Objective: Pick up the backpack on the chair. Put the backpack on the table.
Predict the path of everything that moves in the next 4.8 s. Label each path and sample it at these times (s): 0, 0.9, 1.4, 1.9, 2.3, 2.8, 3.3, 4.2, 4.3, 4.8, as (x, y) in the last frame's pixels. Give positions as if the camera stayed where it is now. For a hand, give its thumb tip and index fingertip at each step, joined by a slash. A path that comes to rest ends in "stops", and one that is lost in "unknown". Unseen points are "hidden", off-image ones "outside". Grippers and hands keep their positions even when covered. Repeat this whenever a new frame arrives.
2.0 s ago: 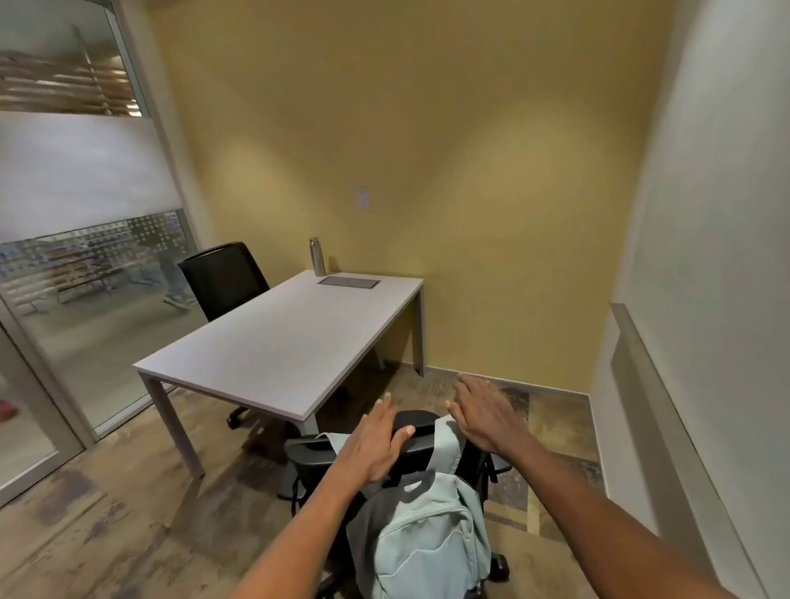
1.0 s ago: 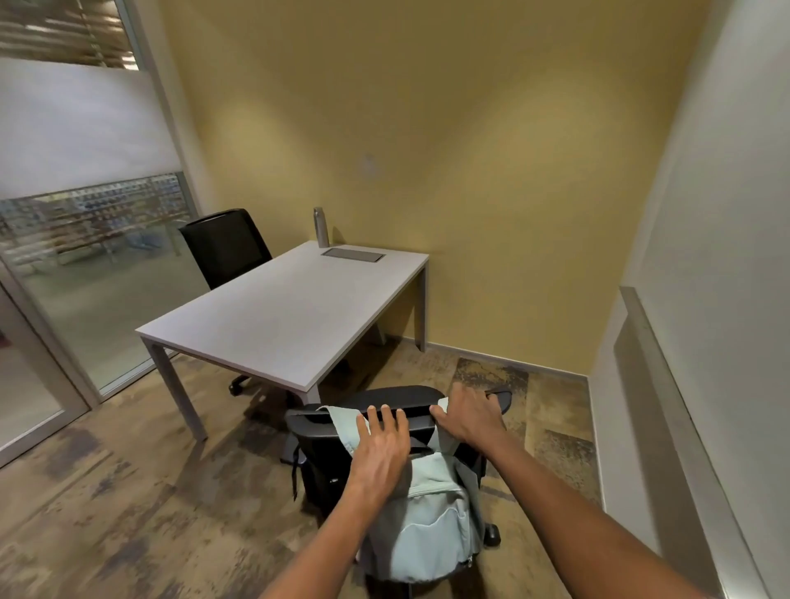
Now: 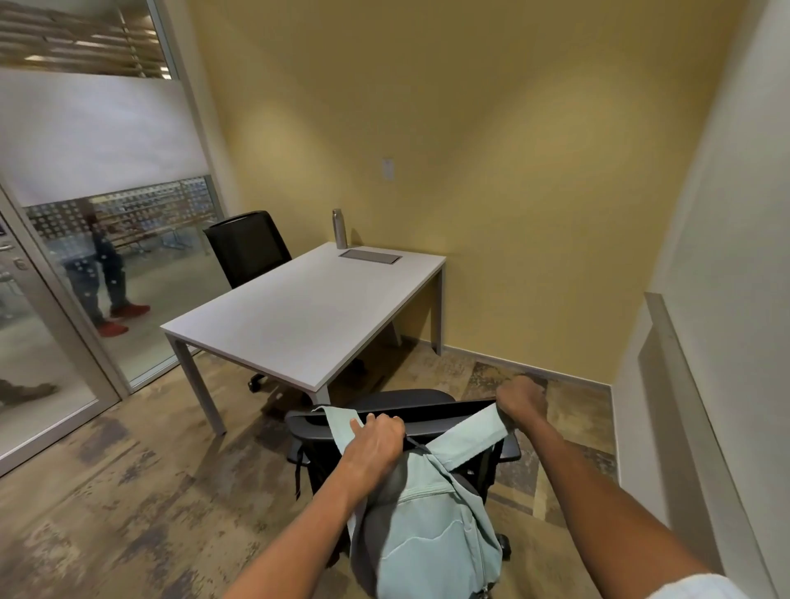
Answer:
light blue-green backpack: (428, 534) (419, 552) (422, 538) (405, 542) (387, 548) (402, 562) (482, 567) (609, 504) (624, 499) (686, 417)
left hand: (375, 436)/(389, 434) (406, 433)/(397, 435) (402, 425)/(398, 431) (356, 425)/(334, 417) (327, 412)/(293, 425) (383, 505)/(381, 462) (452, 449)/(437, 466) (588, 340)/(595, 353) (596, 326)/(596, 316) (580, 278)/(608, 268)
right hand: (510, 393)/(506, 406) (420, 470)/(423, 453) (419, 456)/(421, 448) (401, 455)/(408, 457) (389, 464)/(394, 462) (417, 465)/(422, 472) (507, 454)/(517, 450) (696, 427)/(701, 428) (708, 401)/(708, 400) (772, 292)/(767, 298)

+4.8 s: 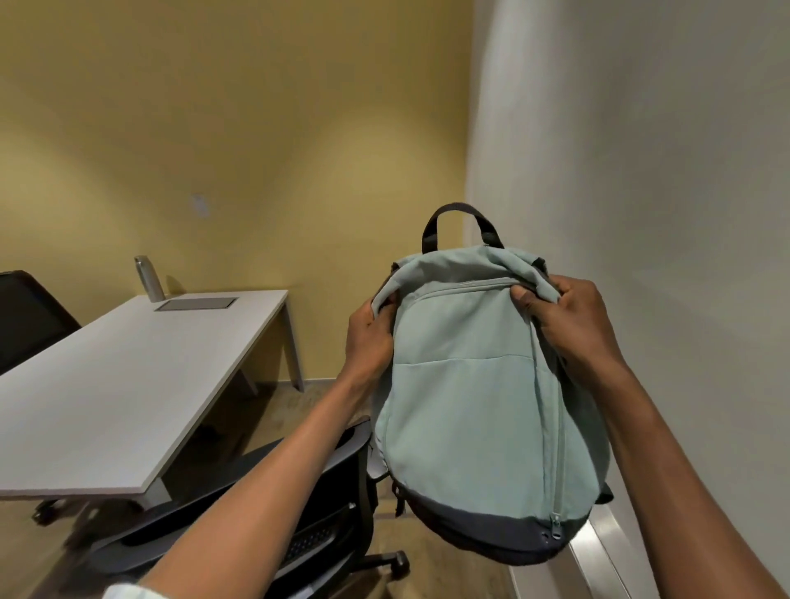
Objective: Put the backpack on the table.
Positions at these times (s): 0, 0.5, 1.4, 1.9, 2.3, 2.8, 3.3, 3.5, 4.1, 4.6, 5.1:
light blue-green backpack: (485, 398) (453, 327) (429, 291) (413, 271) (387, 264) (374, 254) (365, 241) (358, 239) (327, 236) (300, 233) (267, 235)
left hand: (392, 297)/(411, 286) (380, 244)/(390, 240) (375, 218)/(383, 221) (362, 216)/(369, 222) (342, 219)/(349, 224) (330, 213)/(335, 217) (324, 208)/(328, 211) (318, 207)/(322, 212) (290, 205)/(293, 211) (264, 203)/(270, 205) (238, 208)/(241, 208)
right hand: (513, 285)/(513, 290) (483, 243)/(488, 256) (454, 222)/(457, 220) (432, 213)/(438, 215) (405, 213)/(408, 211) (383, 208)/(387, 209) (370, 202)/(375, 204) (363, 201)/(366, 203) (331, 202)/(338, 204) (301, 203)/(310, 206) (272, 211)/(280, 212)

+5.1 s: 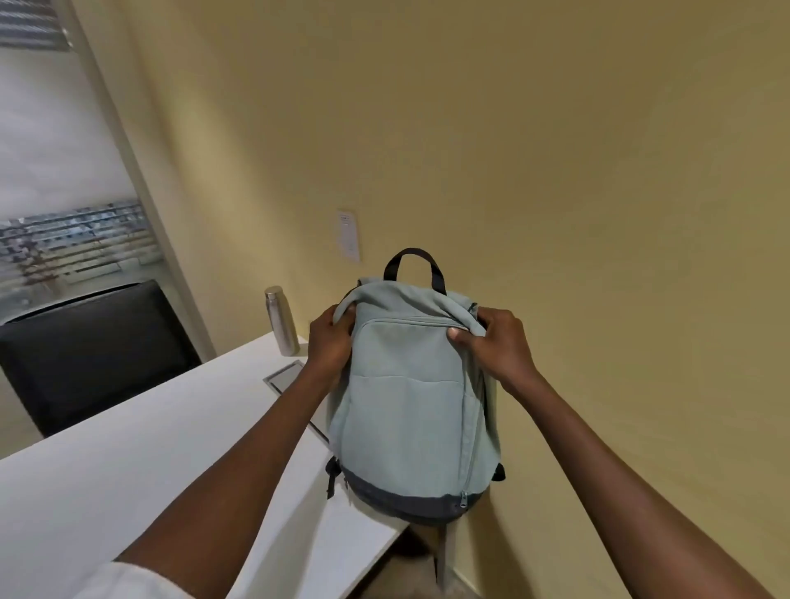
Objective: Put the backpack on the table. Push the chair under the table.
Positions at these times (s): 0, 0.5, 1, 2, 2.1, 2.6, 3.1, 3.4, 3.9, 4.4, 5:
light blue-green backpack: (412, 400) (392, 369) (398, 368) stops
left hand: (355, 301)/(363, 303) (366, 292)/(371, 301) (372, 293)/(373, 301) (382, 332)/(369, 306) (380, 334)/(367, 310) (358, 359)/(340, 335) (386, 391)/(361, 356) (397, 442)/(370, 396) outside/(343, 591) outside unknown
right hand: (452, 330)/(476, 341) (423, 327)/(436, 337) (425, 317)/(437, 316) (400, 341)/(412, 311) (402, 338)/(414, 311) (415, 362)/(428, 333) (457, 394)/(471, 353) (490, 438)/(507, 385) outside outside unknown

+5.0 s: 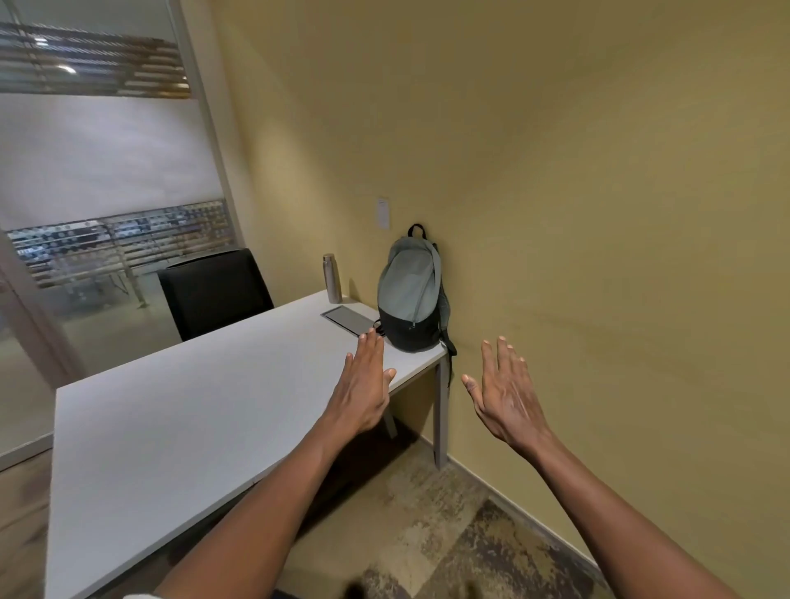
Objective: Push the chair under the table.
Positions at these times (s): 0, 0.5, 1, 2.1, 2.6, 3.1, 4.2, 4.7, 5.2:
left hand: (387, 367)/(376, 331) (266, 440)/(264, 391) (182, 479)/(184, 419) outside outside outside outside outside outside
right hand: (468, 374)/(490, 343) (371, 456)/(412, 407) (307, 503)/(360, 444) outside outside unknown

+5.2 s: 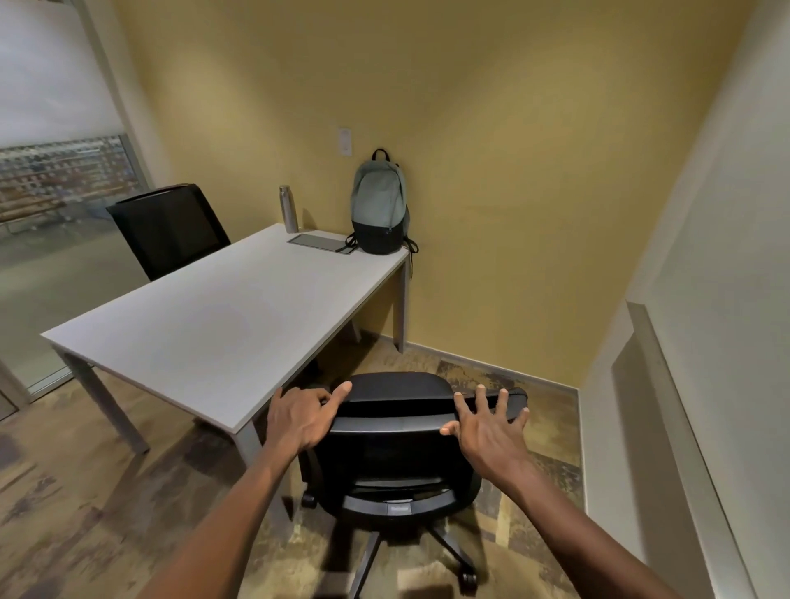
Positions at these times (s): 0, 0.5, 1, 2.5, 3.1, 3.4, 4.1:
black office chair: (395, 455) (397, 401) (402, 375) (379, 328) (380, 314) (377, 310) (372, 306)
left hand: (345, 383)/(332, 409) (382, 352)/(354, 371) (413, 336)/(372, 343) (402, 276)/(374, 286) (394, 260)/(370, 274) (390, 255)/(365, 270) (382, 252)/(358, 266)
right hand: (453, 419)/(461, 392) (471, 348)/(483, 331) (479, 296)/(476, 304) (408, 273)/(422, 267) (399, 258)/(411, 251) (394, 254)/(405, 247) (388, 251)/(398, 241)

